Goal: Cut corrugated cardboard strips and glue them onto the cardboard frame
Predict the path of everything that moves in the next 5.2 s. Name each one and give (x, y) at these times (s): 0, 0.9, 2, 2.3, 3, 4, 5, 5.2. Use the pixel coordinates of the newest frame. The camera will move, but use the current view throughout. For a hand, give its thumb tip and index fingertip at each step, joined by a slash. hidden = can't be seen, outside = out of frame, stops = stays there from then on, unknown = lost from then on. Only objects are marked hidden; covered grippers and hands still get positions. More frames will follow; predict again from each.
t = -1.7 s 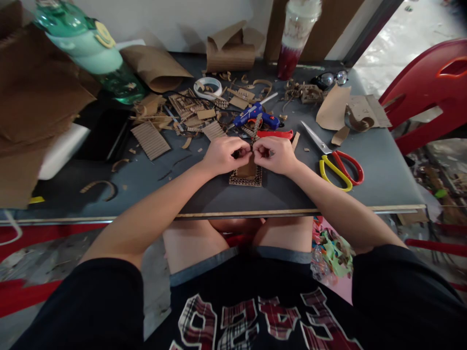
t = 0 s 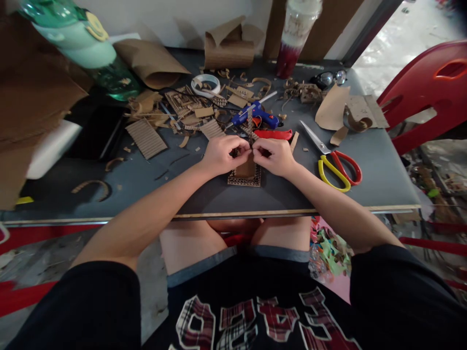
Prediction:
narrow corrugated cardboard strip: (250, 129) (252, 135) (252, 135) (256, 135) (258, 138) (247, 136) stops
right hand: (257, 152)/(256, 157) (258, 157)/(259, 161) (254, 155)/(255, 160) (255, 156)/(257, 161) (259, 160)/(260, 163) (252, 149)/(251, 149) (253, 152)/(251, 155) (255, 153)/(253, 156)

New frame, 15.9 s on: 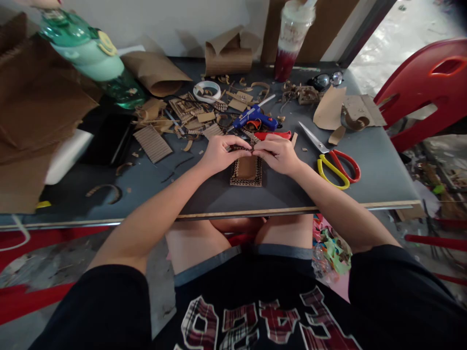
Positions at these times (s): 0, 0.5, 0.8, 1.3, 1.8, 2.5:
narrow corrugated cardboard strip: (251, 141) (248, 140) (250, 140) (251, 139) (248, 138) (245, 132)
left hand: (255, 152)/(251, 149) (249, 150)/(245, 145) (256, 162)/(253, 142) (253, 151)/(254, 146) (244, 140)/(243, 137) (238, 131)/(234, 121)
right hand: (253, 152)/(251, 154) (252, 154)/(253, 156) (252, 153)/(252, 154) (253, 153)/(248, 154) (255, 149)/(252, 151) (279, 120)/(289, 105)

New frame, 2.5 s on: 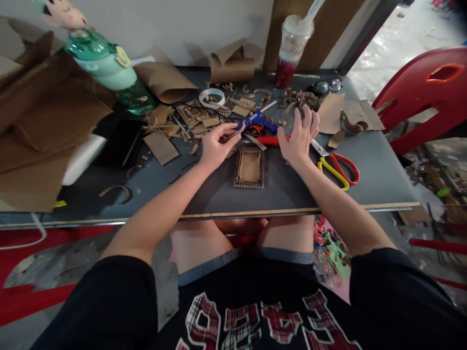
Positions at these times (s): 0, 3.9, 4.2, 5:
narrow corrugated cardboard strip: (248, 137) (250, 141) (244, 138) (261, 134)
left hand: (242, 136)/(238, 127) (247, 139)/(247, 139) (245, 138)/(246, 136) (245, 152)/(246, 150)
right hand: (280, 126)/(290, 111) (139, 204)/(94, 205) (245, 147)/(244, 135) (262, 137)/(259, 134)

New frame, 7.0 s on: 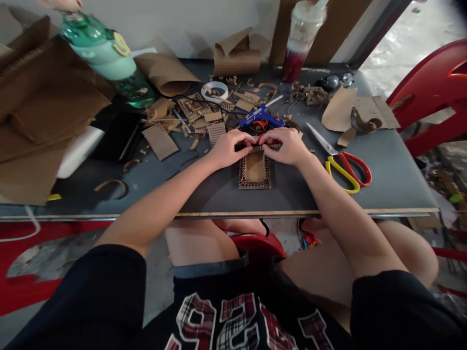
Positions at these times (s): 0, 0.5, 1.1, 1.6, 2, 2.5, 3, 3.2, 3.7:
left hand: (252, 148)/(256, 143) (251, 150)/(252, 142) (253, 148)/(255, 148) (250, 141)/(254, 142) (248, 146)/(253, 154) stops

